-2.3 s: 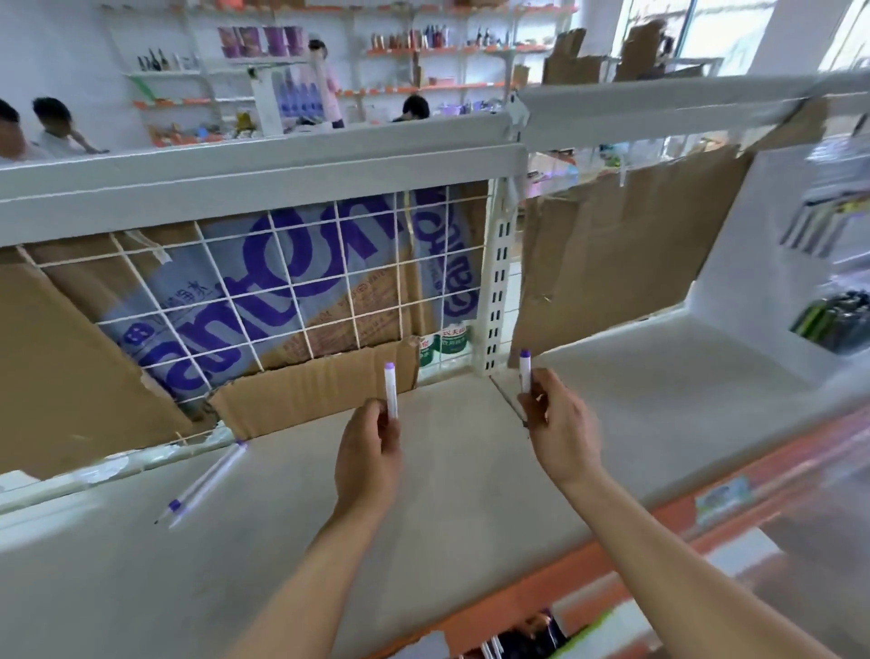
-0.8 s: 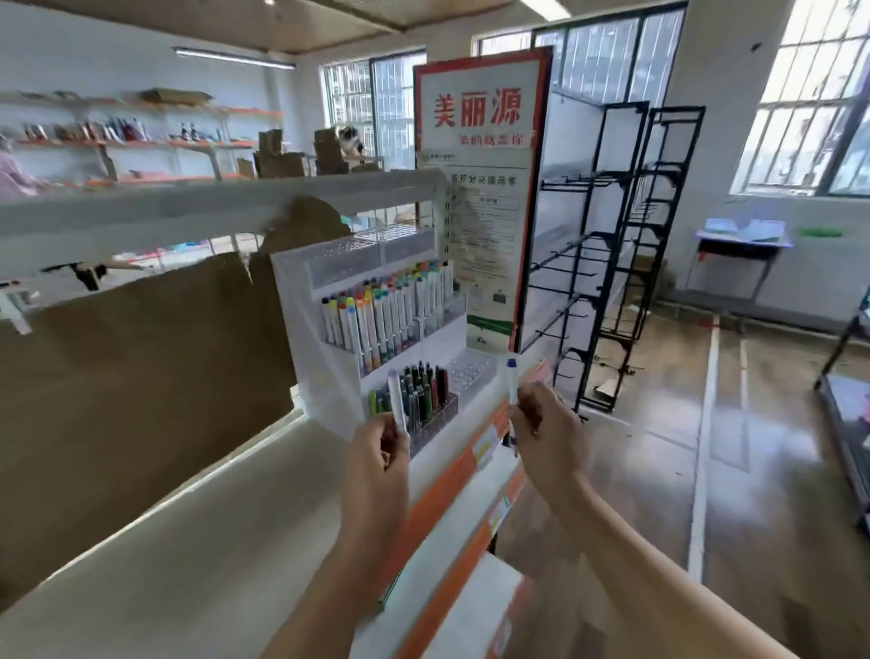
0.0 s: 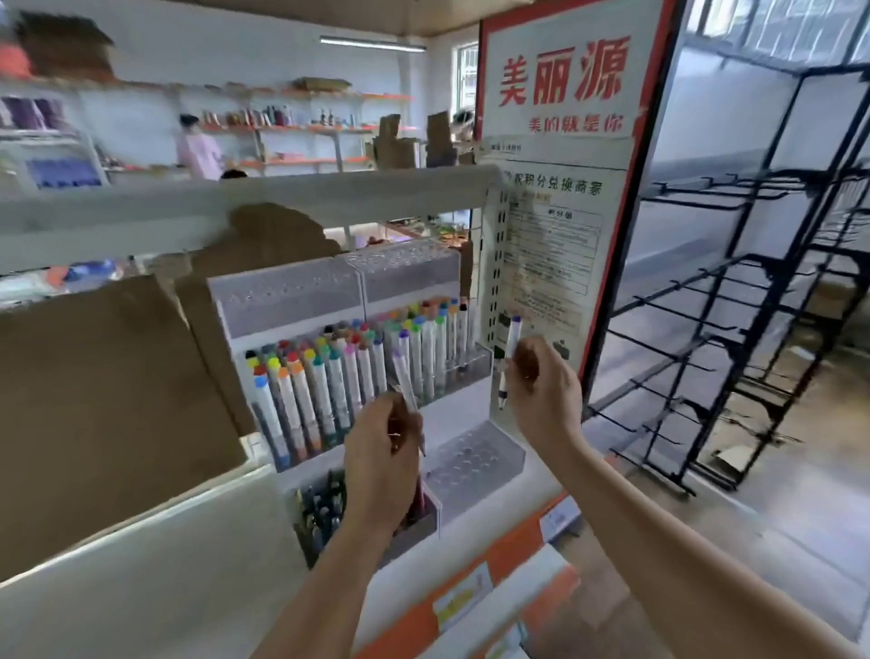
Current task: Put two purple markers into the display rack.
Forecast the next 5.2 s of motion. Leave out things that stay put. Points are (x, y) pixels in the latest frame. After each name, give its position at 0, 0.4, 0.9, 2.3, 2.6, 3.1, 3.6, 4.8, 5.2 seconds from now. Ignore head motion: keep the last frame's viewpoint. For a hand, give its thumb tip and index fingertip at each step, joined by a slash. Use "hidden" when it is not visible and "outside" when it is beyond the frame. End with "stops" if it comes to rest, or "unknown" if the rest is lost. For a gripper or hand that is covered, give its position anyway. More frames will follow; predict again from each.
light purple capped white marker: (406, 391) (423, 371) (422, 377) (470, 342) (472, 345) (472, 345) hidden hidden hidden
dark purple capped white marker: (510, 356) (475, 311) (449, 344) (455, 348) (455, 348) (455, 348) hidden hidden hidden
left hand: (414, 414)/(418, 421) (425, 399)/(432, 404) (426, 402)/(435, 407) (431, 402)/(428, 389) (428, 403)/(422, 390) (311, 513)/(290, 500) outside unknown
right hand: (507, 360)/(512, 362) (473, 316)/(478, 320) (452, 343)/(459, 344) (462, 326)/(470, 334) (461, 339)/(467, 332) (358, 436)/(334, 408) outside unknown

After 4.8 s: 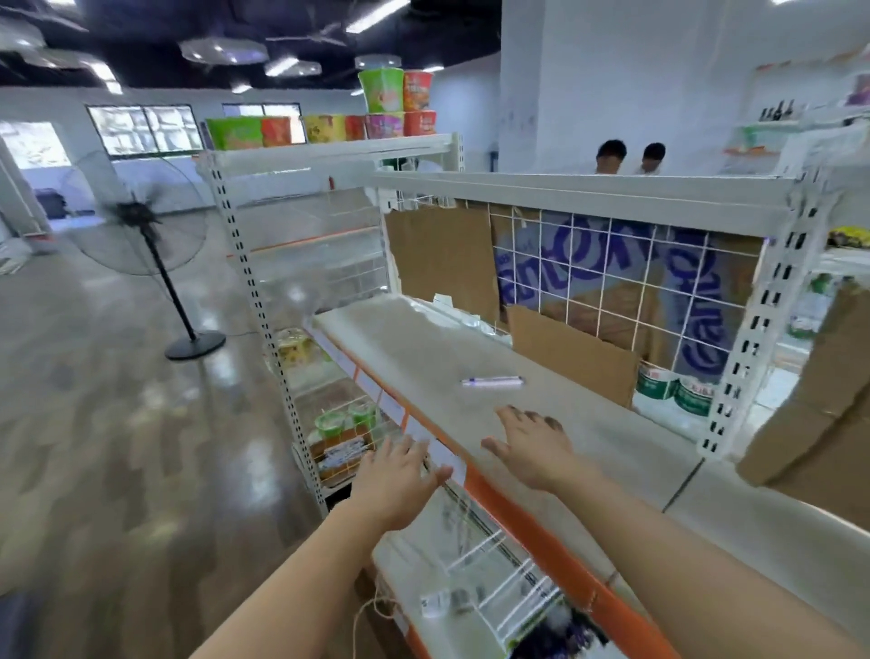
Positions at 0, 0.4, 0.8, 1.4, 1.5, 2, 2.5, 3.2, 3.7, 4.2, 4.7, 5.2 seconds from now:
dark purple capped white marker: (492, 383) (492, 383) (484, 396) (499, 396) (501, 389) (529, 359) (572, 374) (772, 601) outside hidden hidden hidden
light purple capped white marker: (496, 379) (496, 379) (500, 398) (512, 394) (519, 386) (545, 362) (631, 411) outside hidden hidden hidden hidden
left hand: (448, 462)/(428, 432) (456, 415)/(445, 391) (482, 393)/(486, 384) (503, 391)/(501, 395) (497, 389)/(492, 394) (523, 369)/(526, 375) (562, 387)/(564, 388) (758, 598)/(754, 615) outside unknown
right hand: (484, 434)/(497, 402) (491, 400)/(501, 382) (509, 395)/(505, 386) (505, 395)/(514, 393) (513, 386)/(531, 384) (558, 367)/(553, 373) (654, 435)/(645, 427) outside unknown

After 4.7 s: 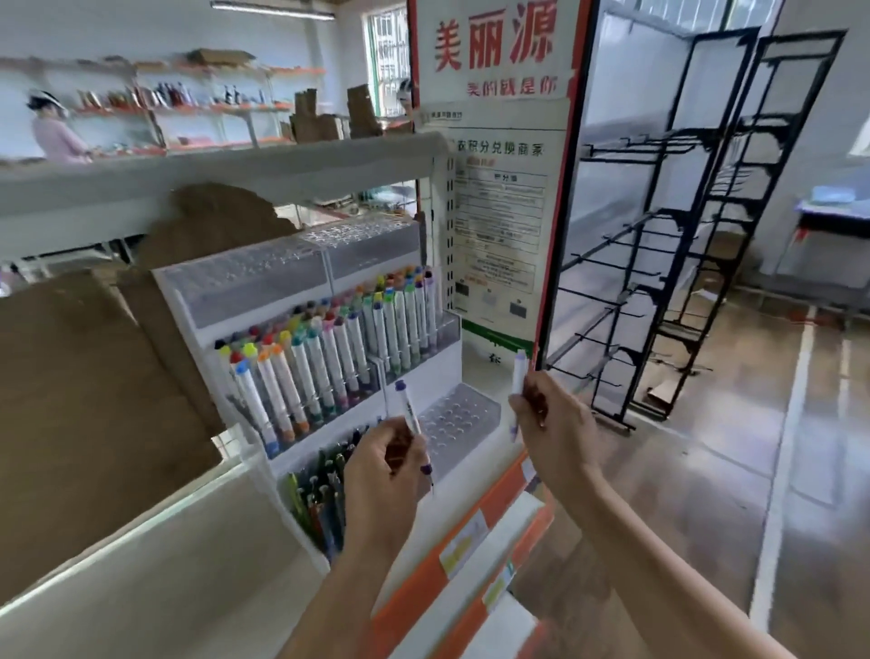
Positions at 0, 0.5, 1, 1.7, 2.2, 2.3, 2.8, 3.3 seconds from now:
dark purple capped white marker: (413, 429) (439, 371) (427, 361) (433, 346) (462, 265) (456, 275) (443, 304) (447, 304)
light purple capped white marker: (518, 390) (519, 283) (467, 266) (493, 274) stops
left hand: (417, 432)/(426, 442) (442, 375)/(453, 387) (430, 365)/(435, 377) (436, 353)/(443, 357) (441, 352)/(446, 342) (439, 354)/(438, 343) (441, 364)/(437, 350) (420, 418)/(428, 398)
right hand: (515, 398)/(524, 408) (497, 295)/(501, 303) (444, 280)/(454, 280) (436, 315)/(436, 313) (462, 254)/(465, 256) (453, 267)/(462, 269) (442, 294)/(444, 292) (443, 291)/(449, 291)

